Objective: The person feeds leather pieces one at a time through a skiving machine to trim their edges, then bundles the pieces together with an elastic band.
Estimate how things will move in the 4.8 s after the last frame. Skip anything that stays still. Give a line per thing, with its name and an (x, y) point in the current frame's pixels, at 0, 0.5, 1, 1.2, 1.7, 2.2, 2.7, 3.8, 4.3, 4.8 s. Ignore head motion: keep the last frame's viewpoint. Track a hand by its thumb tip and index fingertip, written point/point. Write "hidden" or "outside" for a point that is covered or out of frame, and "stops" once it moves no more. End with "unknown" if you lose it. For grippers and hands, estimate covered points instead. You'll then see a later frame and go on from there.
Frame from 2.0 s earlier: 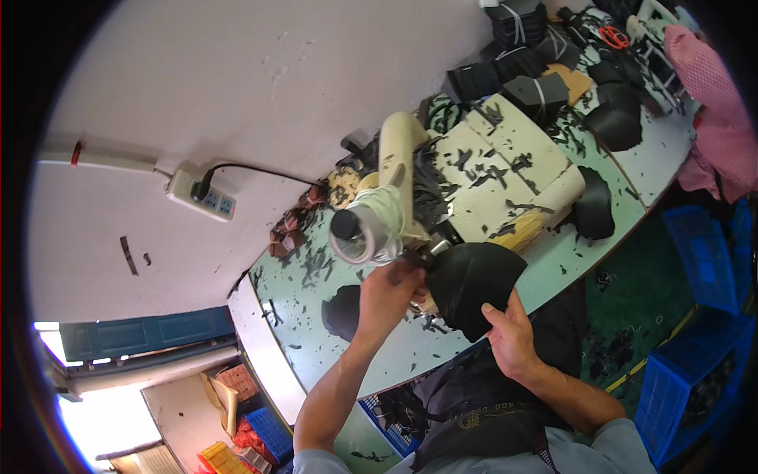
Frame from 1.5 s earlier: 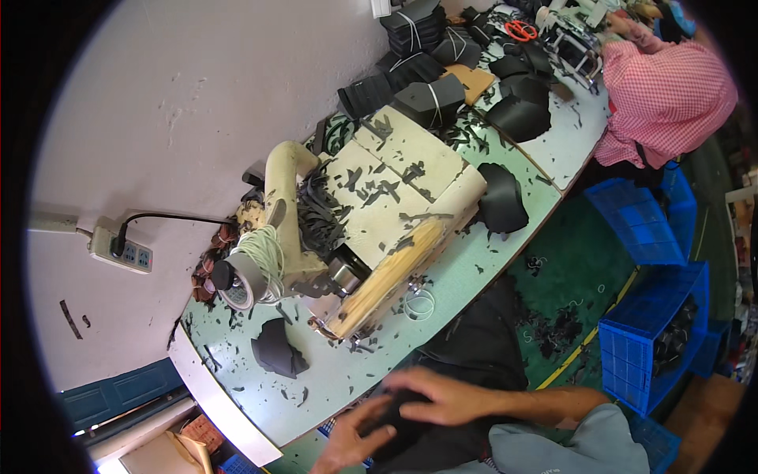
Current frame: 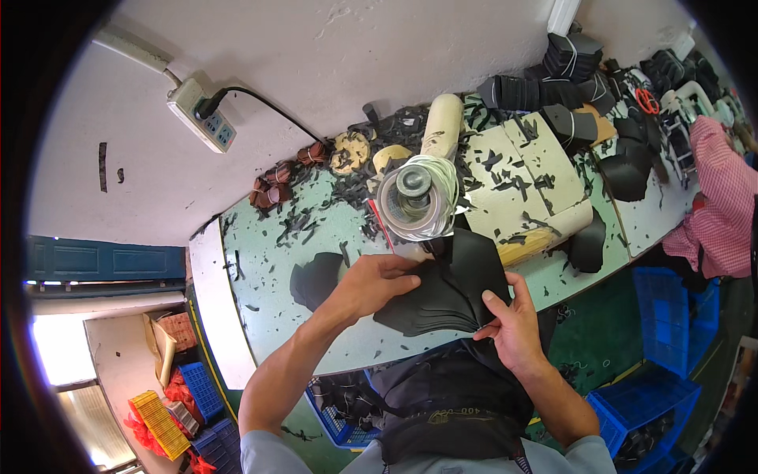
stack of black leather pieces: (448, 288) (444, 288) (456, 279) (457, 278) (462, 275) (460, 271) (465, 268) (447, 365) (447, 373) (398, 297)
left hand: (417, 274)/(414, 270) (417, 273)/(409, 266) (419, 277)/(408, 266) (416, 277)/(410, 268) (418, 276)/(412, 268) (417, 273)/(406, 264) (419, 270)/(407, 265) (429, 382)/(420, 344) (433, 374)/(436, 338) (413, 279)/(398, 279)
right hand: (487, 292)/(491, 275) (488, 293)/(494, 273) (497, 288)/(500, 269) (498, 287)/(502, 269) (503, 286)/(505, 268) (500, 287)/(500, 271) (501, 286)/(503, 269) (467, 363)/(484, 315) (452, 369)/(452, 341) (494, 259)/(490, 236)

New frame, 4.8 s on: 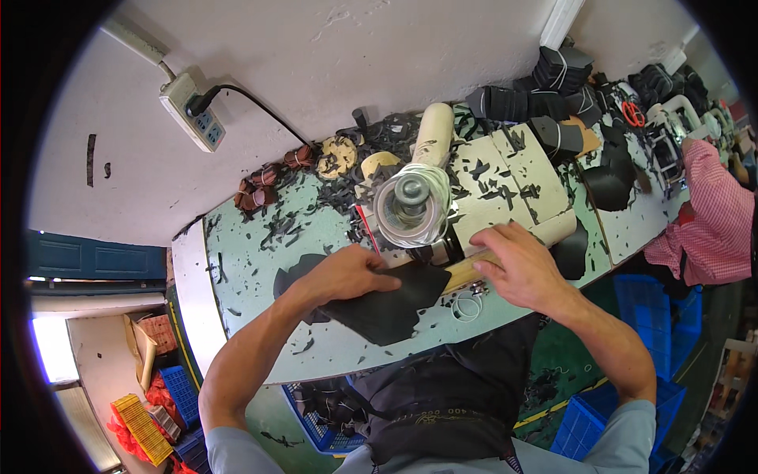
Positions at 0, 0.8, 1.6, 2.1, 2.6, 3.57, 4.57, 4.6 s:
stack of black leather pieces: (385, 302) (390, 300) (396, 297) (398, 294) (403, 294) (414, 290) (434, 286) (439, 284)
left hand: (401, 284)/(385, 285) (401, 282)/(396, 280) (398, 281)/(388, 274) (394, 281)/(388, 270) (397, 282)/(392, 273) (400, 276)/(394, 263) (401, 271)/(399, 256) (404, 268)/(402, 252)
right hand: (481, 266)/(478, 243) (473, 264)/(462, 234) (488, 264)/(477, 251) (489, 260)/(476, 248) (491, 259)/(474, 247) (500, 264)/(473, 251) (504, 264)/(469, 253) (498, 262)/(462, 251)

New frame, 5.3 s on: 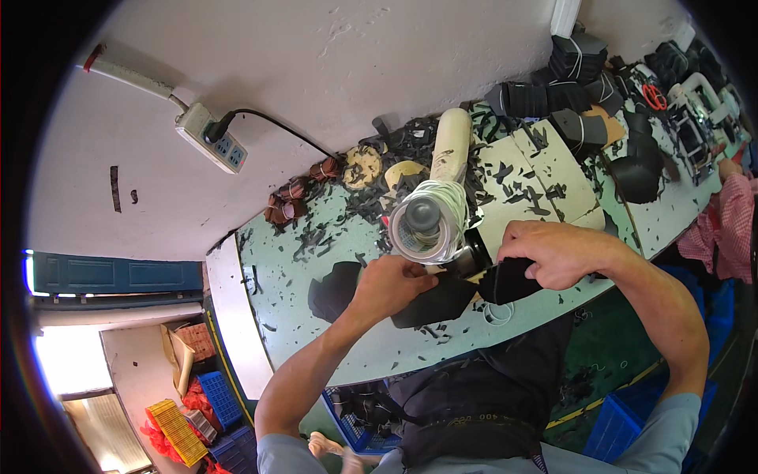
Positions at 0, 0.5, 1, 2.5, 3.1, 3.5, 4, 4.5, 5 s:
stack of black leather pieces: (495, 284) (513, 251) (538, 212) stops
stack of black leather pieces: (333, 290) (333, 290) (342, 289) (444, 359) (455, 318) (469, 307) (469, 305) (475, 303) (477, 306)
left hand: (433, 281)/(423, 277) (363, 303)/(363, 310) (343, 289)/(315, 299) (402, 331)/(408, 287) (436, 281)/(425, 273) (434, 282)/(429, 271) (433, 281)/(428, 269) (433, 277)/(430, 272) (424, 285)/(420, 275)
right hand: (537, 271)/(506, 260) (536, 247)/(509, 216) (511, 302)/(514, 268) (444, 351)/(439, 320) (471, 311)/(464, 298) (479, 310)/(476, 291) (479, 314)/(478, 295) (484, 313)/(483, 292) (483, 320)/(484, 296)

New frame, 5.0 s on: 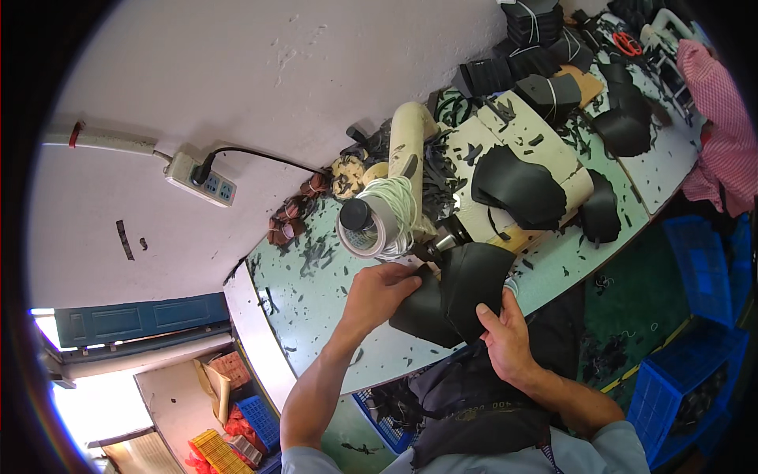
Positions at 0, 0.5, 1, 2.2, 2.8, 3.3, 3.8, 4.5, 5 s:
stack of black leather pieces: (456, 293) (465, 291) (468, 287) (453, 339) (459, 286) (456, 288) (466, 280) (462, 279) (467, 271)
left hand: (417, 279)/(415, 271) (426, 273)/(417, 265) (422, 277)/(419, 268) (433, 334)/(430, 321) (429, 280)/(430, 271) (422, 282)/(420, 272) (430, 282)/(425, 273) stops
right hand: (480, 305)/(480, 281) (483, 307)/(485, 280) (485, 308)/(489, 276) (472, 348)/(467, 320) (494, 284)/(489, 273) (494, 291)/(494, 267) (501, 287)/(506, 260) (503, 285)/(503, 261) (507, 281)/(506, 258)

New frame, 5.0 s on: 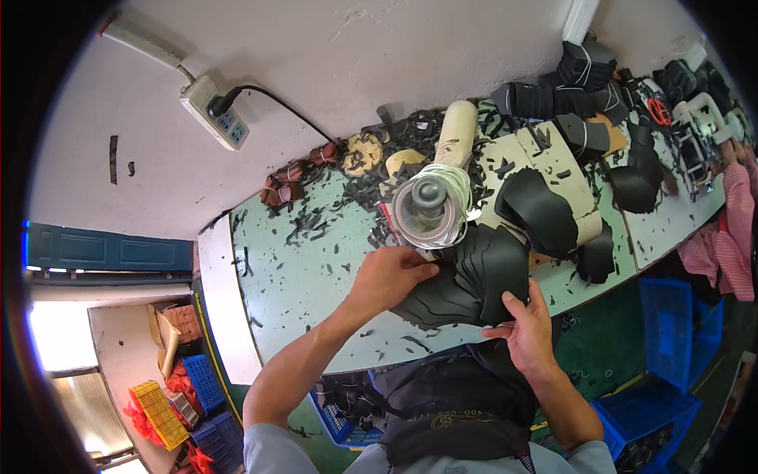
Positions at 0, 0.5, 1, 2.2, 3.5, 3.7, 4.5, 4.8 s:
stack of black leather pieces: (468, 278) (477, 276) (486, 274) (433, 425) (423, 290) stops
left hand: (427, 277)/(421, 268) (423, 283)/(420, 275) (423, 283)/(422, 273) (427, 430)/(430, 403) (431, 275)/(436, 254) (420, 289)/(427, 277) (423, 276)/(422, 248) (417, 285)/(424, 263)
right hand: (505, 296)/(507, 274) (511, 297)/(513, 272) (511, 301)/(517, 274) (445, 429)/(435, 396) (487, 265)/(480, 230) (500, 260)/(492, 237) (518, 268)/(501, 259) (513, 262)/(496, 250)

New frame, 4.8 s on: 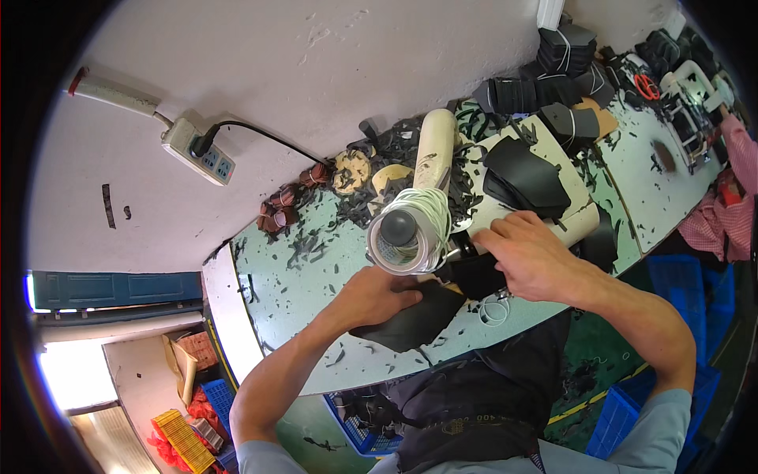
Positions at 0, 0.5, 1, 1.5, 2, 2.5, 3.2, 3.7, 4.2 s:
stack of black leather pieces: (525, 178) (525, 178) (525, 178) (525, 178) (525, 178) (525, 178) (525, 178) (525, 178) (546, 197)
stack of black leather pieces: (423, 309) (423, 306) (434, 306) (444, 301) (459, 292) (465, 291) (464, 287) (523, 171) (544, 186)
left hand: (416, 299)/(422, 276) (418, 297)/(415, 276) (422, 290)/(417, 269) (426, 283)/(424, 255) (425, 280)/(425, 253) (425, 283)/(425, 254) (430, 275)/(430, 254) (509, 249)/(510, 246) (540, 210)/(513, 154)
right hand: (511, 266)/(492, 256) (522, 270)/(498, 263) (520, 272)/(495, 266) (517, 271)/(482, 261) (512, 269)/(482, 256) (511, 275)/(483, 259) (504, 275)/(471, 258) (532, 177)/(529, 158) (570, 178)/(560, 156)

